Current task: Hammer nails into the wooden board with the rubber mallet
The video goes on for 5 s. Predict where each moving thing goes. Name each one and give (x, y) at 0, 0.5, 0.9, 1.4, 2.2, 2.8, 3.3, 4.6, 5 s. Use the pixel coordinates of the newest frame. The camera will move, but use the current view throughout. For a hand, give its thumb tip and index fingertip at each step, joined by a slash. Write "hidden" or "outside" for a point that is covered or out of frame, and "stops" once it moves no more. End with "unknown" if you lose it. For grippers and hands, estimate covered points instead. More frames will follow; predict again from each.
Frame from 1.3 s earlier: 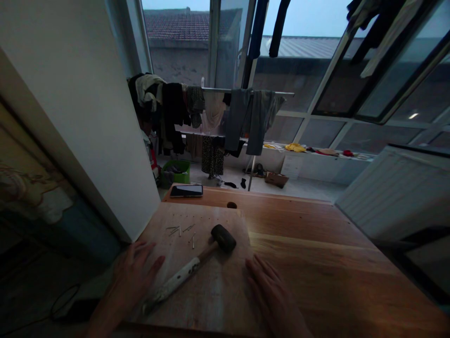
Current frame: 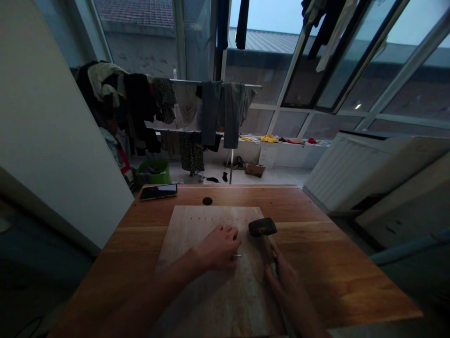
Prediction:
rubber mallet: (271, 263) (277, 255) (277, 245) (277, 242) (276, 231) (271, 230) (262, 223) (270, 239) (271, 238)
metal nail: hidden (239, 230) (245, 217) stops
left hand: (235, 260)/(233, 250) (239, 234)/(241, 235) (244, 218)/(244, 222) (243, 218)/(244, 221) (247, 220)/(248, 221) (246, 220)/(248, 221) (246, 220)/(249, 221) (229, 227)/(233, 226) (233, 218)/(233, 222)
right hand: (266, 262)/(268, 241) (268, 261)/(269, 242) (268, 261)/(270, 243) (267, 261)/(270, 239) (270, 248)/(269, 237) (267, 242)/(265, 231) (261, 235)/(261, 224) (263, 241)/(263, 234) (263, 240)/(262, 234)

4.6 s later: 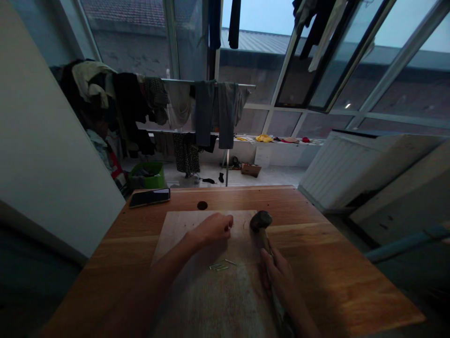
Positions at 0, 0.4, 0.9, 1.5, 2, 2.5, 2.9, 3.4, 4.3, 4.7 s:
rubber mallet: (269, 256) (269, 257) (269, 257) (261, 249) (252, 249) (262, 258) (269, 269) (268, 268) (268, 267) (247, 249)
left hand: (225, 234)/(229, 232) (229, 224)/(229, 228) (232, 225)/(233, 225) (234, 225)/(234, 225) (235, 225)/(234, 227) (232, 234)/(232, 229) (230, 256)/(230, 255) (219, 225)/(220, 229) (223, 224)/(224, 226) (223, 224)/(224, 227)
right hand: (261, 249)/(261, 240) (261, 248)/(260, 240) (261, 248)/(259, 239) (254, 242)/(252, 229) (246, 246)/(245, 228) (256, 257)/(256, 236) (262, 267)/(261, 250) (262, 269)/(262, 253) (262, 267)/(262, 249) (243, 247)/(242, 230)

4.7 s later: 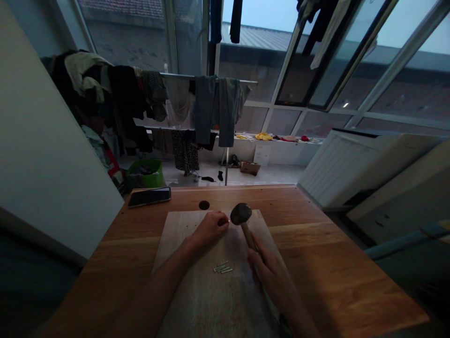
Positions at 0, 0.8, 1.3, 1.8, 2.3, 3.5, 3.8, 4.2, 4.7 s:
rubber mallet: (253, 250) (261, 268) (262, 268) (262, 267) (261, 265) (252, 265) (252, 265) stops
left hand: (227, 224)/(228, 226) (225, 264)/(222, 259) (215, 224)/(217, 228) (216, 223)/(217, 229) (217, 224)/(217, 225) (219, 271)/(218, 265) (205, 232)/(208, 233) (205, 225)/(207, 230) (207, 224)/(208, 225)
right hand: (250, 248)/(247, 231) (260, 272)/(258, 253) (261, 270)/(259, 253) (260, 270)/(258, 253) (259, 267)/(257, 251) (250, 266)/(248, 251) (252, 267)/(250, 251) (250, 267)/(247, 252) (248, 263)/(245, 248)

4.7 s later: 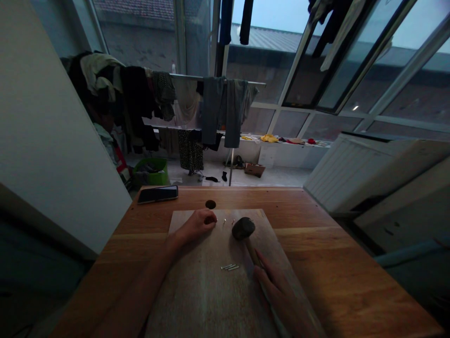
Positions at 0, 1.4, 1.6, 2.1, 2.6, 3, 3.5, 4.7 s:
rubber mallet: (257, 263) (256, 264) (256, 264) (255, 264) (254, 261) (234, 247) (234, 250) (256, 263)
left hand: (214, 224)/(215, 224) (227, 273)/(225, 274) (224, 264)/(221, 263) (204, 223)/(205, 226) (208, 225)/(208, 225) (209, 225)/(209, 225) unknown
right hand: (255, 263)/(251, 249) (256, 267)/(251, 250) (255, 266)/(251, 250) (256, 267)/(253, 252) (252, 262)/(247, 245) (231, 247)/(227, 231) (232, 250)/(229, 234) (255, 264)/(249, 249)

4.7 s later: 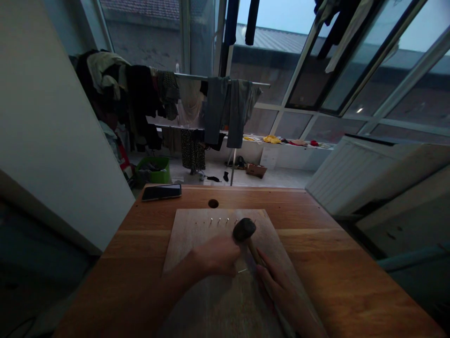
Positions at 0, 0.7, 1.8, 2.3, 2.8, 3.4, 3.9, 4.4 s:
rubber mallet: (259, 262) (259, 262) (259, 262) (234, 251) (224, 248) (270, 270) stops
metal nail: (242, 271) (242, 271) (242, 271) hidden hidden hidden (229, 249) (195, 220)
left hand: (231, 268)/(229, 266) (203, 222)/(203, 226) (205, 222)/(204, 222) (205, 222)/(204, 223) (204, 223)/(202, 224) (240, 268)/(240, 268) (222, 253)/(225, 258) (192, 222)/(194, 227)
right hand: (258, 263)/(252, 248) (258, 263)/(254, 249) (258, 264)/(255, 248) (230, 253)/(228, 236) (220, 250)/(218, 231) (268, 275)/(265, 255) stops

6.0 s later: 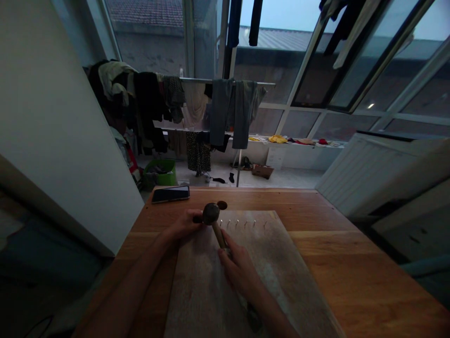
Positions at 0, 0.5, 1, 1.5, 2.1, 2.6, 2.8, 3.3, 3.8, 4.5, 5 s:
wooden board: (238, 269) (238, 269) (240, 272) (274, 270) (317, 259) (286, 269) (256, 272) (248, 271) stops
rubber mallet: (224, 247) (280, 281) (285, 287) stops
left hand: (207, 226)/(210, 224) (208, 231)/(209, 218) (191, 258)/(187, 245) (234, 271)/(233, 252) (305, 290)/(295, 261) (249, 282)/(249, 264) (210, 277)/(211, 266) (222, 222)/(216, 212) (224, 219)/(226, 217) (238, 221)/(241, 221) (218, 247)/(219, 236)
right hand: (220, 248)/(216, 228) (274, 269)/(269, 282) (291, 311)/(283, 288) (351, 309)/(341, 285) (404, 290)/(394, 276) (364, 297)/(354, 279) (333, 305)/(326, 286) (271, 205)/(266, 210) (261, 216)/(259, 214) (243, 221)/(243, 224) (273, 246)/(263, 242)

